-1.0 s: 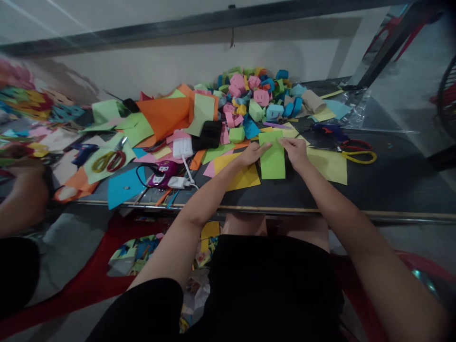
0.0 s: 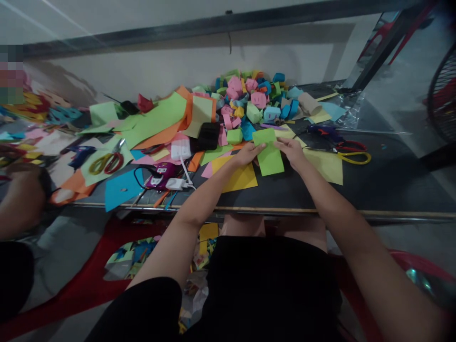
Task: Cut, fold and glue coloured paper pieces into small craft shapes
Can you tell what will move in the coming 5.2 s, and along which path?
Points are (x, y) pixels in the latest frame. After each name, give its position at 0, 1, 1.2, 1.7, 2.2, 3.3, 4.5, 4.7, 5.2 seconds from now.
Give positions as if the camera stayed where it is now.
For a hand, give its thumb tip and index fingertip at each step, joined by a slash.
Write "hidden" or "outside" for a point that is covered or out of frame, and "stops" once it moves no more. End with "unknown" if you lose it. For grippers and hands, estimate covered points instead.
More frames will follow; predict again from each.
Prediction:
lime green paper sheet: (269, 153) (266, 143) (265, 142) (264, 145) (263, 146) (262, 152) (267, 147) (266, 149) (264, 152)
left hand: (270, 142)/(263, 157) (263, 141)/(261, 139) (261, 141)/(257, 136) (262, 140)/(263, 137) (264, 136)/(261, 142) (259, 135)/(256, 143) (263, 139)/(250, 154) (264, 140)/(249, 151) (262, 138)/(262, 143)
right hand: (270, 143)/(270, 143) (268, 145)/(269, 143) (270, 139)/(271, 147) (271, 141)/(276, 150) (270, 141)/(270, 150) (268, 146)/(269, 154) (275, 139)/(274, 147) (272, 142)/(273, 151) (270, 144)/(272, 152)

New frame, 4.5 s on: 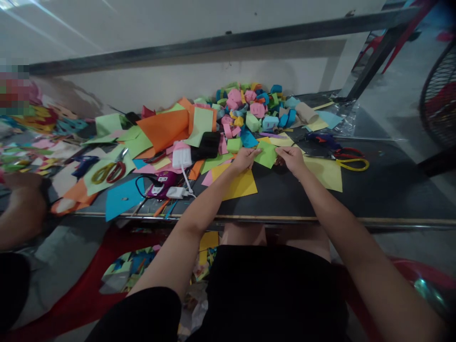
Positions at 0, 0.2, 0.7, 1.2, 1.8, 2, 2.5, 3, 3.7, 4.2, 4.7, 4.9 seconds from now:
left hand: (262, 148)/(250, 162) (263, 148)/(249, 159) (262, 146)/(261, 151) (269, 152)/(260, 162) unknown
right hand: (273, 147)/(274, 155) (271, 151)/(272, 158) (269, 152)/(271, 160) (276, 144)/(276, 151) (278, 143)/(278, 152) (276, 144)/(277, 154) (273, 147)/(281, 159) (265, 155)/(270, 159) (270, 158)/(260, 153) (266, 153)/(263, 147) (266, 152)/(268, 156) (267, 151)/(267, 156)

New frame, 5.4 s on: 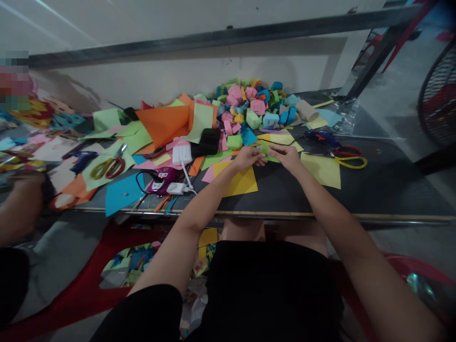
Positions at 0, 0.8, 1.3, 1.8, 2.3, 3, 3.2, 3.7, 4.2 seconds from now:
lime green paper sheet: (267, 152) (275, 165) (277, 160) stops
left hand: (271, 155)/(264, 161) (276, 169)/(268, 172) unknown
right hand: (266, 151)/(267, 151) (268, 150)/(269, 154) (272, 144)/(273, 147) stops

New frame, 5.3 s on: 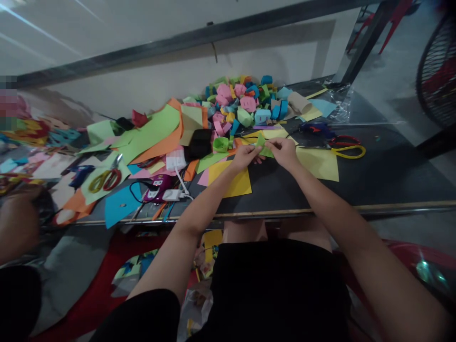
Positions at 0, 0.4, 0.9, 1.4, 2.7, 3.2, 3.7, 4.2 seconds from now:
lime green paper sheet: (263, 145) (259, 143) (258, 142) (257, 149) (260, 146) (259, 149) (264, 164) (264, 156)
left hand: (266, 145)/(260, 157) (258, 140)/(255, 151) (256, 141)/(253, 148) (256, 143)/(250, 154) (255, 143)/(254, 150) (258, 143)/(252, 156) (269, 158)/(259, 165) (264, 146)/(259, 157)
right hand: (264, 142)/(263, 146) (259, 146)/(263, 154) (260, 146)/(264, 157) (257, 149)/(261, 157) (259, 147)/(263, 154) (259, 148)/(265, 156) (260, 148)/(275, 157) (257, 152)/(271, 163)

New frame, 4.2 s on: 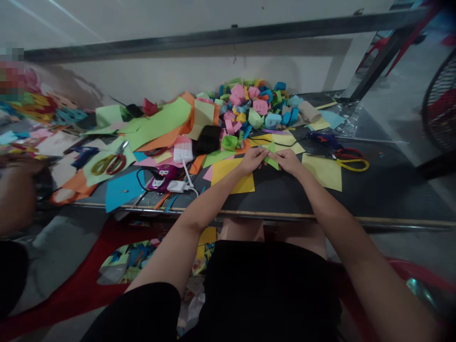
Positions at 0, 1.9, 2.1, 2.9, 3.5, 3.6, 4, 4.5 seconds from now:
lime green paper sheet: (272, 158) (268, 147) (264, 149) (270, 152) (269, 144) stops
left hand: (273, 149)/(267, 158) (261, 142)/(265, 136) unknown
right hand: (267, 153)/(278, 166) (270, 149)/(279, 155) (268, 151)/(274, 151) (284, 141)/(285, 140) (278, 141)/(279, 141) (274, 146)/(276, 145) (275, 146)/(279, 148) (278, 143)/(279, 147)

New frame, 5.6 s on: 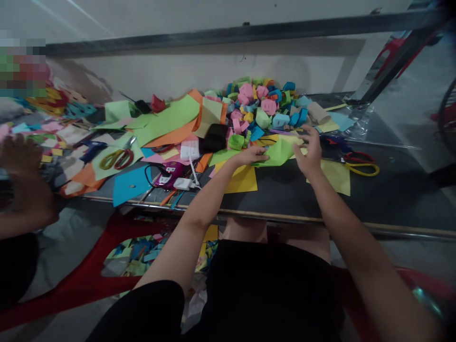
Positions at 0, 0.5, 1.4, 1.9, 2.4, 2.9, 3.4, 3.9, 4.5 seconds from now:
lime green paper sheet: (279, 151) (275, 163) (278, 167) (277, 167) (282, 168) (276, 168) (268, 168) (275, 166) (277, 168)
left hand: (273, 158)/(267, 159) (271, 168)/(271, 169) (263, 164)/(266, 165) (261, 162)/(260, 164) (272, 184)/(274, 168) (275, 187)/(272, 168) (266, 188)/(263, 169) (266, 190)/(263, 170) (264, 194)/(261, 173)
right hand: (291, 142)/(300, 124) (278, 175)/(267, 170) (289, 164)/(288, 165) (289, 163)/(290, 165) (290, 165)/(284, 165) (276, 184)/(276, 167) (273, 173)/(274, 162) (269, 178)/(268, 166) (259, 180)/(247, 167)

